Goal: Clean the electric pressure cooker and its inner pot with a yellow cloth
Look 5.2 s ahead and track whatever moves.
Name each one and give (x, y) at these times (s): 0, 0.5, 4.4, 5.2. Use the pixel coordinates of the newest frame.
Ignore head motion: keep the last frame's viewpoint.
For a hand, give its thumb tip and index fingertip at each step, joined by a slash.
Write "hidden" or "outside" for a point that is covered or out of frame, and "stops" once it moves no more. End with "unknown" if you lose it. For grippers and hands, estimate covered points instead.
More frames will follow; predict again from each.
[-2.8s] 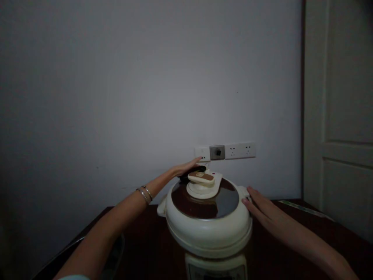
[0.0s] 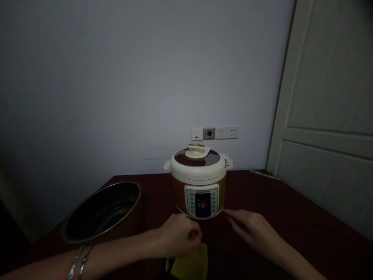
yellow cloth with black trim: (190, 263) (190, 234) stops
left hand: (198, 237)/(199, 247) (170, 154)/(164, 158) (219, 209)/(217, 200) (156, 163)/(156, 159)
right hand: (233, 221)/(221, 212) (238, 159)/(236, 165) (227, 162)/(227, 166) (186, 266)/(176, 251)

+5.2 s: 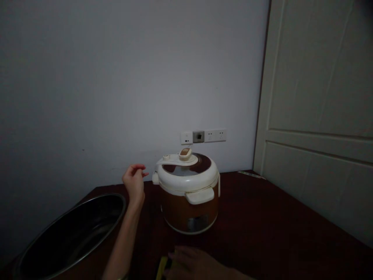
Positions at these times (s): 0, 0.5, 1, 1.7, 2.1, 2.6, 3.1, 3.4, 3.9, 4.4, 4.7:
yellow cloth with black trim: (165, 268) outside outside (221, 189) (222, 193) (222, 186) (222, 182) (222, 186) (203, 212) (193, 213) (200, 205)
left hand: (142, 172)/(143, 168) (154, 173)/(150, 170) (156, 175)/(157, 176) (155, 176)/(156, 175) (155, 175)/(156, 175) (155, 175)/(156, 175) (155, 175)/(156, 175) (155, 175)/(156, 175) stops
right hand: outside/(166, 273) outside (216, 276)/(205, 255) (214, 192)/(220, 177) (218, 203)/(216, 189) (218, 192)/(218, 177) (217, 187)/(216, 174) (219, 190)/(215, 177) (201, 213)/(190, 208) (192, 212)/(182, 208) (209, 207)/(197, 202)

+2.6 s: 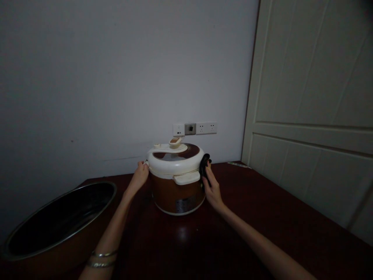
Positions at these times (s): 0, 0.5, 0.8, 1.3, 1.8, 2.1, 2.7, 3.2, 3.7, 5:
yellow cloth with black trim: (205, 166) (205, 163) (204, 164) (180, 176) (172, 178) (181, 175) (192, 167) (194, 168) (192, 169) (193, 173)
left hand: (146, 163)/(147, 163) (146, 163)/(147, 163) (146, 163)/(147, 164) (145, 164)/(148, 165) (146, 165)/(149, 165) (146, 164)/(149, 166) (166, 161)/(161, 170) (180, 187)/(170, 188) (181, 187)/(173, 186) (176, 186)/(175, 188)
right hand: (204, 176)/(205, 163) (204, 172)/(204, 160) (205, 173)/(201, 161) (186, 192)/(176, 187) (178, 192)/(169, 189) (194, 186)/(182, 181) (201, 177)/(191, 168) (197, 184)/(190, 181) (197, 181)/(191, 178) (201, 178)/(194, 170)

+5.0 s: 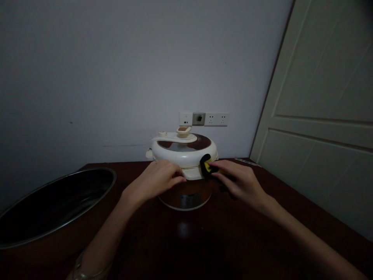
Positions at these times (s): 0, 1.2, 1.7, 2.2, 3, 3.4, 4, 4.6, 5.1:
yellow cloth with black trim: (210, 167) (199, 175) (205, 175) (221, 168) (206, 147) (215, 148) (198, 155) (192, 157) (188, 155)
left hand: (184, 180)/(182, 182) (149, 147)/(149, 156) (176, 160)/(179, 146) (210, 153)/(206, 152) (218, 153)/(218, 156) (222, 163)/(227, 148) (190, 160)/(208, 149) (186, 162)/(197, 149) (184, 159)/(190, 147)
right hand: (216, 174)/(207, 164) (193, 182)/(190, 180) (210, 159)/(204, 150) (246, 150)/(239, 130) (228, 145)/(222, 147) (218, 168)/(209, 162) (217, 170)/(206, 158) stops

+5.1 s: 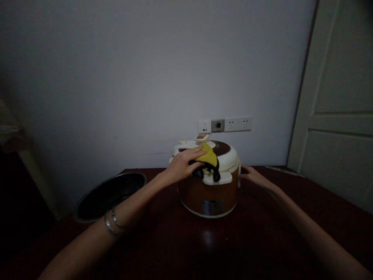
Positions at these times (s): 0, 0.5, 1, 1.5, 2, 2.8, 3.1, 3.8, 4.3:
yellow cloth with black trim: (206, 160) (190, 147) (187, 179) (188, 198) (184, 187) (186, 197) (184, 184) (198, 209) (209, 211)
left hand: (203, 165)/(208, 153) (186, 146)/(189, 148) (164, 149)/(165, 148) (171, 155)/(176, 161) stops
right hand: (238, 176)/(228, 167) (202, 160)/(197, 135) (184, 195)/(179, 191) (182, 219)/(179, 200) (183, 201)/(176, 189) (184, 207)/(178, 197) (184, 197)/(177, 185) (202, 218)/(190, 212) (215, 221)/(202, 217)

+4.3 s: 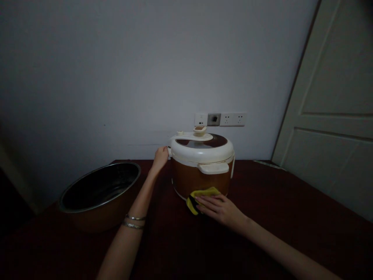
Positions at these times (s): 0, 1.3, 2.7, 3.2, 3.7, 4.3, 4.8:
yellow cloth with black trim: (203, 200) (219, 183) (234, 176) (235, 179) (233, 187) (225, 198) (210, 207)
right hand: (209, 209)/(196, 206) (231, 190)/(219, 186) (232, 169)/(230, 166) (232, 173)/(230, 172) (230, 181)/(226, 181) (228, 188)/(225, 188) (219, 222)/(204, 210)

